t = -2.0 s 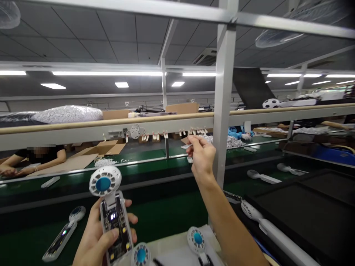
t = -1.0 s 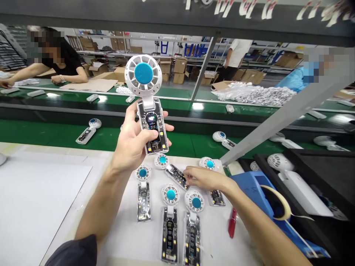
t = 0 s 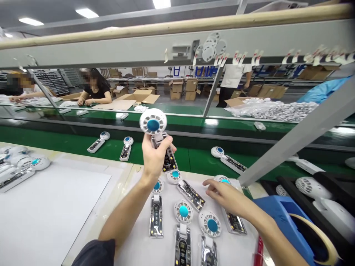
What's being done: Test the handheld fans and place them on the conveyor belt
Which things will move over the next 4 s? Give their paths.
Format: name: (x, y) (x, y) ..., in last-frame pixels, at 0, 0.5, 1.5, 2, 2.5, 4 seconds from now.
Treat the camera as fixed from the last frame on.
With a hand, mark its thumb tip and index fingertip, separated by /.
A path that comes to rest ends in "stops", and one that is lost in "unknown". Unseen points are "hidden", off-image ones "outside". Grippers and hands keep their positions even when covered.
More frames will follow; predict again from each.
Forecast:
white handheld fan with blue center: (160, 140) (114, 126) (84, 136) stops
white handheld fan with blue center: (228, 160) (219, 155) (170, 132) (143, 117) (143, 116) (186, 123)
white handheld fan with blue center: hidden hidden (278, 159) hidden hidden (211, 135)
left hand: (171, 134)/(164, 133) (153, 124)/(148, 128) (175, 137)/(170, 136) (146, 125)/(149, 125) (152, 127)/(149, 117) (186, 146)/(179, 127)
right hand: (208, 190)/(203, 186) (216, 164)/(217, 160) (190, 137)/(190, 137) (231, 138)/(236, 136) unknown

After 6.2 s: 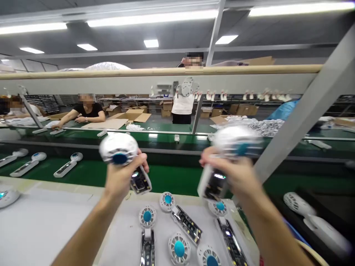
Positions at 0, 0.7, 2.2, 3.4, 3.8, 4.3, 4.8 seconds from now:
white handheld fan with blue center: (128, 163) (141, 171) (87, 173) stops
white handheld fan with blue center: (225, 161) (109, 174) stops
white handheld fan with blue center: hidden (213, 168) (180, 167) (162, 188) (184, 172) hidden hidden
left hand: (143, 153)/(139, 155) (145, 165)/(140, 161) (162, 163)/(160, 146) (137, 146)/(153, 152) (145, 151)/(149, 151) (144, 154)/(147, 154) (158, 164)/(159, 166)
right hand: (203, 158)/(203, 158) (209, 169)/(213, 166) (182, 184)/(183, 157) (169, 203)/(161, 174) (184, 188)/(180, 160) unknown

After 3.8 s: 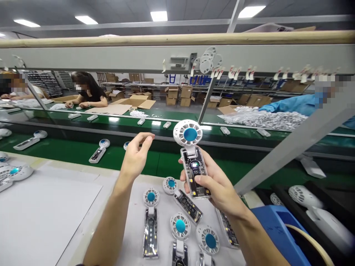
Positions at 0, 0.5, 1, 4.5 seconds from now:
white handheld fan with blue center: (183, 200) (183, 200) (183, 200) outside
left hand: (152, 136)/(156, 137) (151, 140)/(153, 139) (164, 151)/(165, 152) unknown

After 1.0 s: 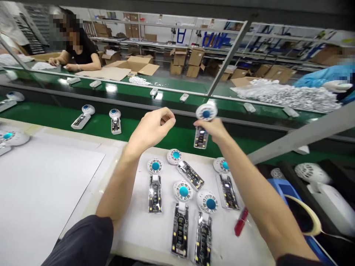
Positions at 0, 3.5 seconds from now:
white handheld fan with blue center: (186, 169) outside

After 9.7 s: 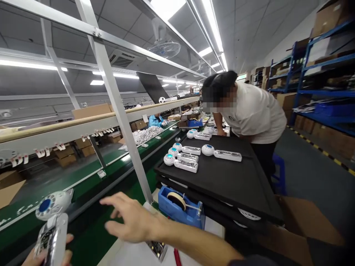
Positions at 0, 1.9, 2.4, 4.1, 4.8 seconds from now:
white handheld fan with blue center: hidden (50, 206) (15, 257) outside outside
right hand: (105, 231)/(98, 202) (65, 227)/(64, 196) (68, 224)/(63, 201) (99, 213)/(95, 206) unknown

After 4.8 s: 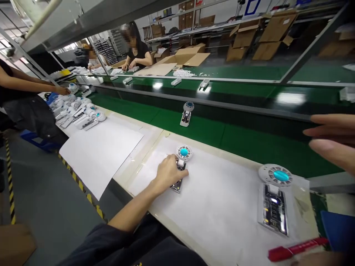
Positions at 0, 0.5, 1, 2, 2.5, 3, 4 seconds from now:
white handheld fan with blue center: (180, 168) (201, 157) (220, 160) (227, 174) hidden hidden (253, 194)
left hand: (186, 173)/(179, 165) (203, 149)/(201, 146) (218, 156)/(208, 149) (203, 161)/(208, 152) (192, 201)/(194, 175) (211, 223)/(203, 187) (235, 181)/(219, 170)

